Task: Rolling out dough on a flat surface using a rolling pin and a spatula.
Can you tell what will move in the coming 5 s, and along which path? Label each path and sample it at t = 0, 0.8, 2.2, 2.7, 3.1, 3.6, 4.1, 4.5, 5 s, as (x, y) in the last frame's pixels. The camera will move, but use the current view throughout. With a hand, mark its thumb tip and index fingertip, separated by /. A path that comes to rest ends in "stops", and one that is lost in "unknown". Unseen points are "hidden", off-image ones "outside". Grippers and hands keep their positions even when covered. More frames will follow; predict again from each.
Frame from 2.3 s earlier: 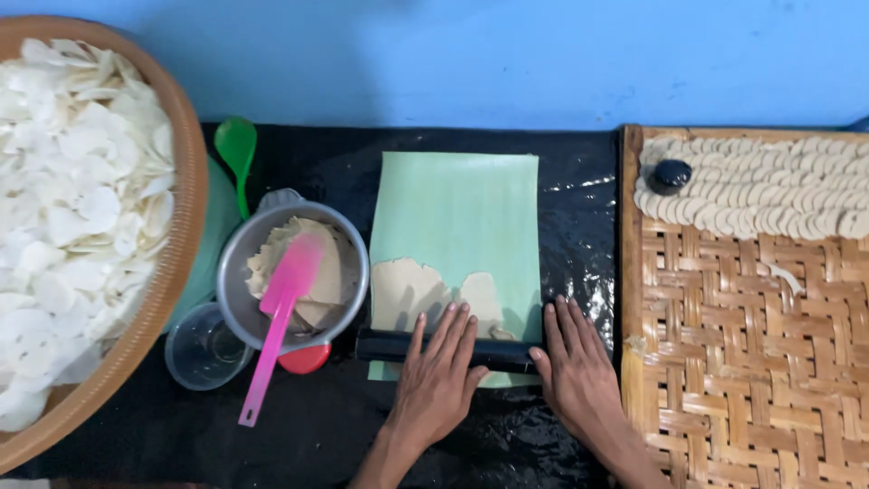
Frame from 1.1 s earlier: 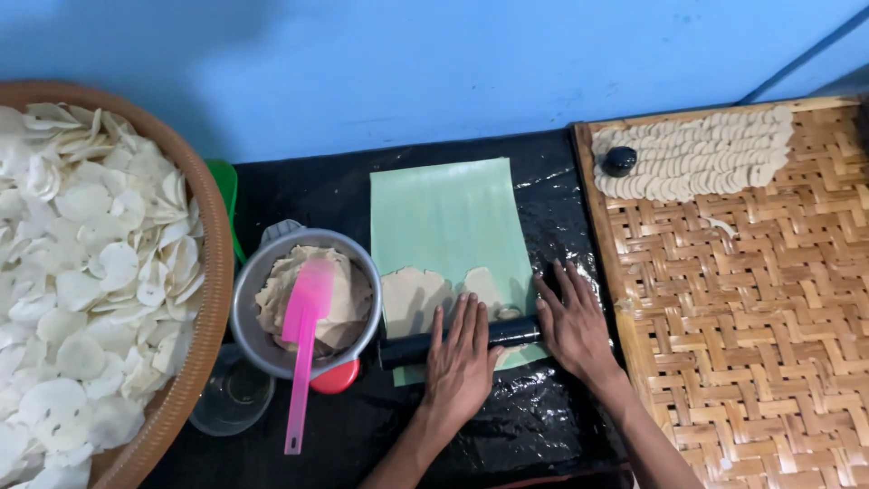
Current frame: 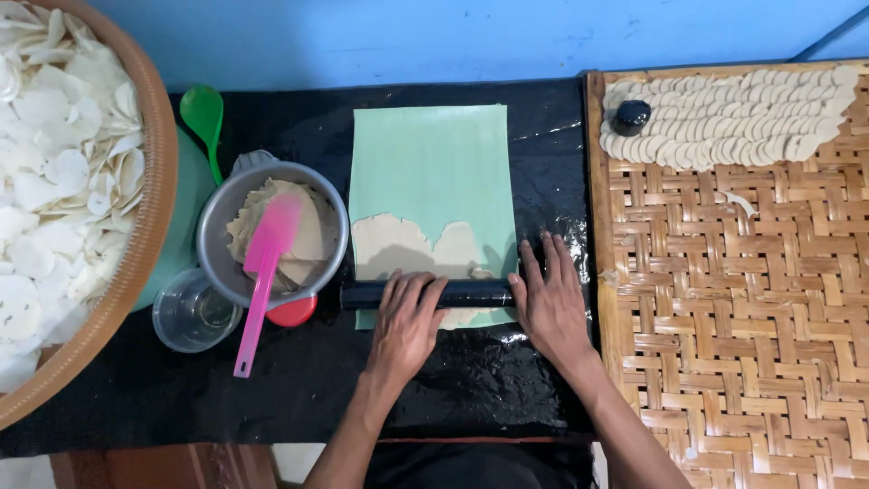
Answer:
black rolling pin: (451, 293) (458, 258) (458, 309) (455, 323) (461, 314) (459, 306) (462, 291) (462, 259) (464, 250)
left hand: (446, 310)/(443, 277) (460, 213)/(432, 175) (472, 323)/(454, 271) (444, 342)/(461, 307) (461, 333)/(456, 288) (475, 319)/(454, 270) (464, 307)/(450, 263) (469, 231)/(450, 190) (468, 212)/(445, 170)
right hand: (513, 277)/(528, 241) (515, 195)/(530, 170) (510, 285)/(526, 245) (508, 339)/(534, 291) (506, 324)/(531, 277) (505, 310)/(530, 263) (501, 299)/(527, 256) (501, 222)/(515, 185) (504, 203)/(518, 175)

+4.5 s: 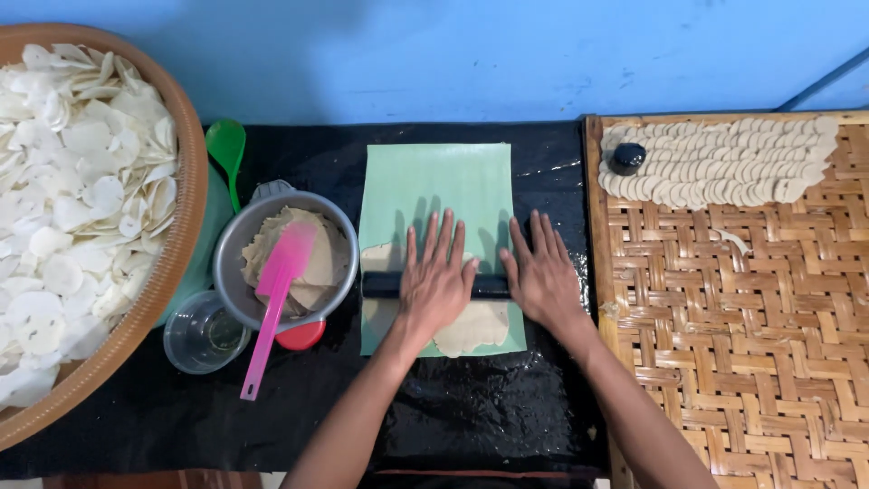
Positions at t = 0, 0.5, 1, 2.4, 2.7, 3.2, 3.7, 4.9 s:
black rolling pin: (468, 287) (471, 279) (467, 277) (475, 277) (479, 279) (476, 279) (476, 301) (477, 260)
left hand: (476, 259)/(457, 222) (474, 242)/(452, 204) (460, 292)/(450, 259) (463, 295)/(457, 259) (464, 297)/(461, 261) (464, 296)/(462, 262) (472, 318)/(466, 284) (477, 228)/(456, 192)
right hand: (505, 251)/(518, 217) (507, 233)/(520, 208) (517, 213)/(527, 197) (528, 232)/(534, 220) (535, 236)/(540, 224) (532, 247)/(538, 233) (530, 279)/(538, 256) (511, 217)/(527, 188)

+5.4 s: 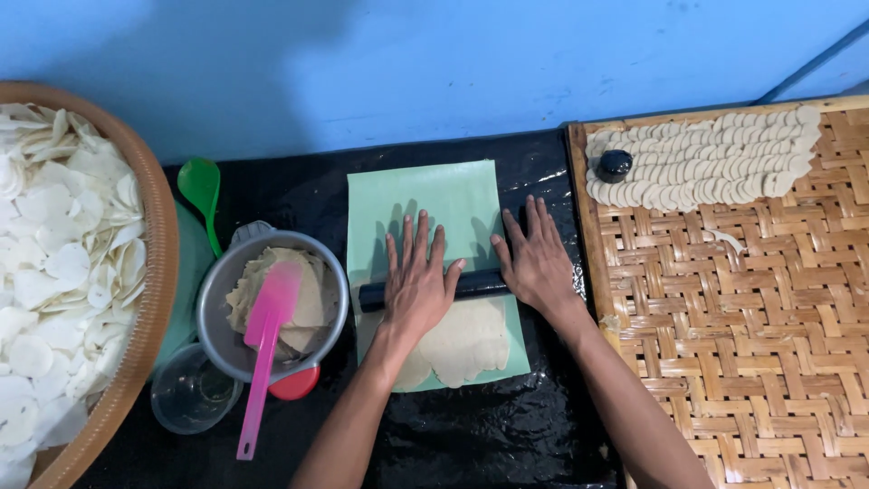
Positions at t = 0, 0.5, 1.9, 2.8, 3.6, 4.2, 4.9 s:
black rolling pin: (466, 285) (464, 291) (456, 285) (467, 324) (455, 316) (457, 278) (452, 272)
left hand: (460, 261)/(438, 227) (456, 264)/(436, 232) (444, 294)/(431, 261) (438, 346)/(432, 312) (438, 329)/(420, 288) (449, 301)/(435, 261) (448, 292)/(432, 247)
right hand: (495, 238)/(509, 209) (493, 246)/(506, 218) (488, 241)/(500, 212) (510, 299)/(521, 269) (491, 300)/(501, 270) (496, 207)/(503, 200) (490, 244)/(502, 212)

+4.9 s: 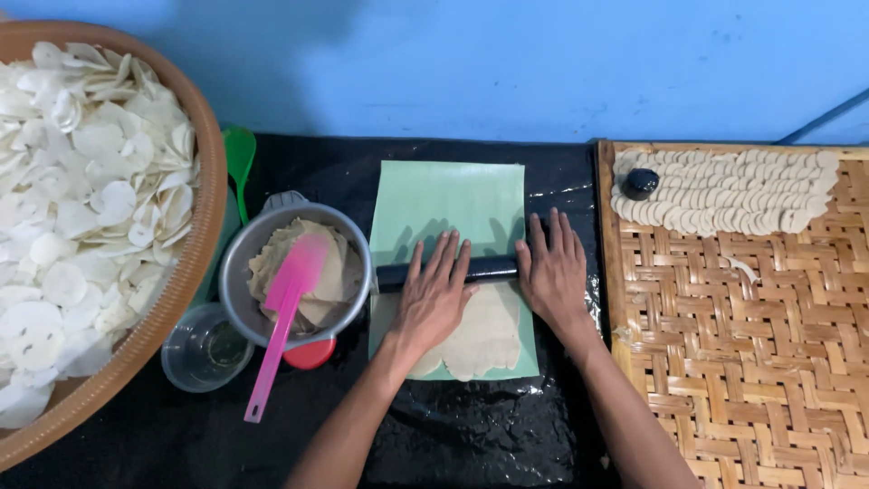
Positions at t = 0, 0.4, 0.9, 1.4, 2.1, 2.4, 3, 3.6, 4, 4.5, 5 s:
black rolling pin: (481, 269) (481, 278) (485, 293) (482, 366) (481, 323) (479, 324) (480, 319) (485, 316) (484, 308) (482, 308) (476, 304)
left hand: (476, 288)/(464, 242) (467, 296)/(467, 254) (448, 309)/(465, 283) (462, 385)/(465, 348) (479, 328)/(459, 286) (476, 336)/(456, 296) (475, 332)/(465, 297) (488, 319)/(466, 281) (485, 312)/(463, 271) (481, 318)/(466, 272) (468, 317)/(456, 275)
right hand: (521, 245)/(535, 216) (524, 266)/(541, 232) (525, 310)/(546, 270) (519, 381)/(539, 339) (524, 292)/(538, 264) (523, 301)/(537, 274) (518, 318)/(531, 288) (521, 291)/(533, 262) (517, 290)/(531, 258) stops

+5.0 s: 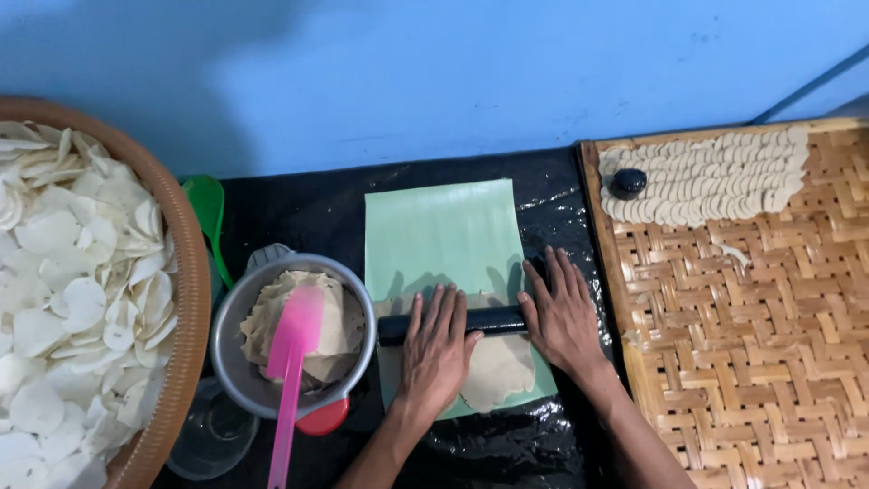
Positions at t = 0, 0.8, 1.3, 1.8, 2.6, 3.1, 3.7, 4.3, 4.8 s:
black rolling pin: (485, 321) (487, 286) (515, 280) (517, 359) (515, 359) (497, 322) (509, 334) (505, 301) (500, 304)
light green mat with flattened dough: (452, 296) (452, 296) (486, 275) (506, 262) (506, 262) (495, 258) (485, 284) stops
left hand: (479, 335)/(459, 293) (481, 309)/(466, 272) (497, 313)/(478, 275) (504, 381)/(496, 344) (514, 375)/(490, 326) (490, 347)/(471, 312) (499, 352)/(489, 307) (503, 287)/(475, 245) (483, 330)/(472, 295)
right hand: (523, 297)/(529, 262) (557, 342)/(578, 343) (572, 338)/(562, 326) (603, 363)/(606, 363) (560, 356)/(573, 309) (593, 350)/(589, 332) (585, 344)/(598, 304) (550, 283)/(560, 243) (574, 342)/(591, 303)

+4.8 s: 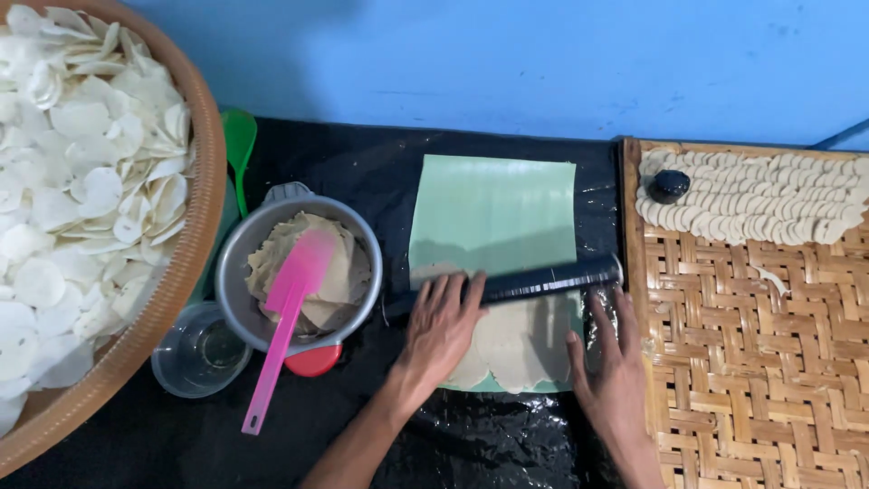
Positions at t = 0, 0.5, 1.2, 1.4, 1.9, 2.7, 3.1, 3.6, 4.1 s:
black rolling pin: (505, 288) (476, 243) (483, 245) (483, 245) (483, 245) (488, 235) (487, 216) (491, 215) (491, 223)
pink spatula: (288, 318) (288, 318) (291, 316) (302, 311) (326, 308) (407, 320) (442, 310) (429, 321) (418, 347)
small lump of beige dough: hidden hidden hidden hidden hidden (459, 271) (500, 280) (496, 291) (500, 287)
left hand: (483, 310)/(478, 272) (351, 285)/(324, 265) (295, 308)/(291, 324) (315, 302)/(316, 323) (339, 286)/(331, 299) (411, 317)/(408, 320) (450, 321)/(464, 280) (424, 339)/(450, 294) (424, 352)/(433, 310)
right hand: (574, 338)/(599, 302) (450, 272)/(463, 238) (363, 291)/(378, 254) (360, 295)/(377, 248) (361, 299)/(384, 251) (505, 226)/(524, 184) (510, 184)/(517, 152) (516, 180)/(521, 149) (530, 214)/(538, 202)

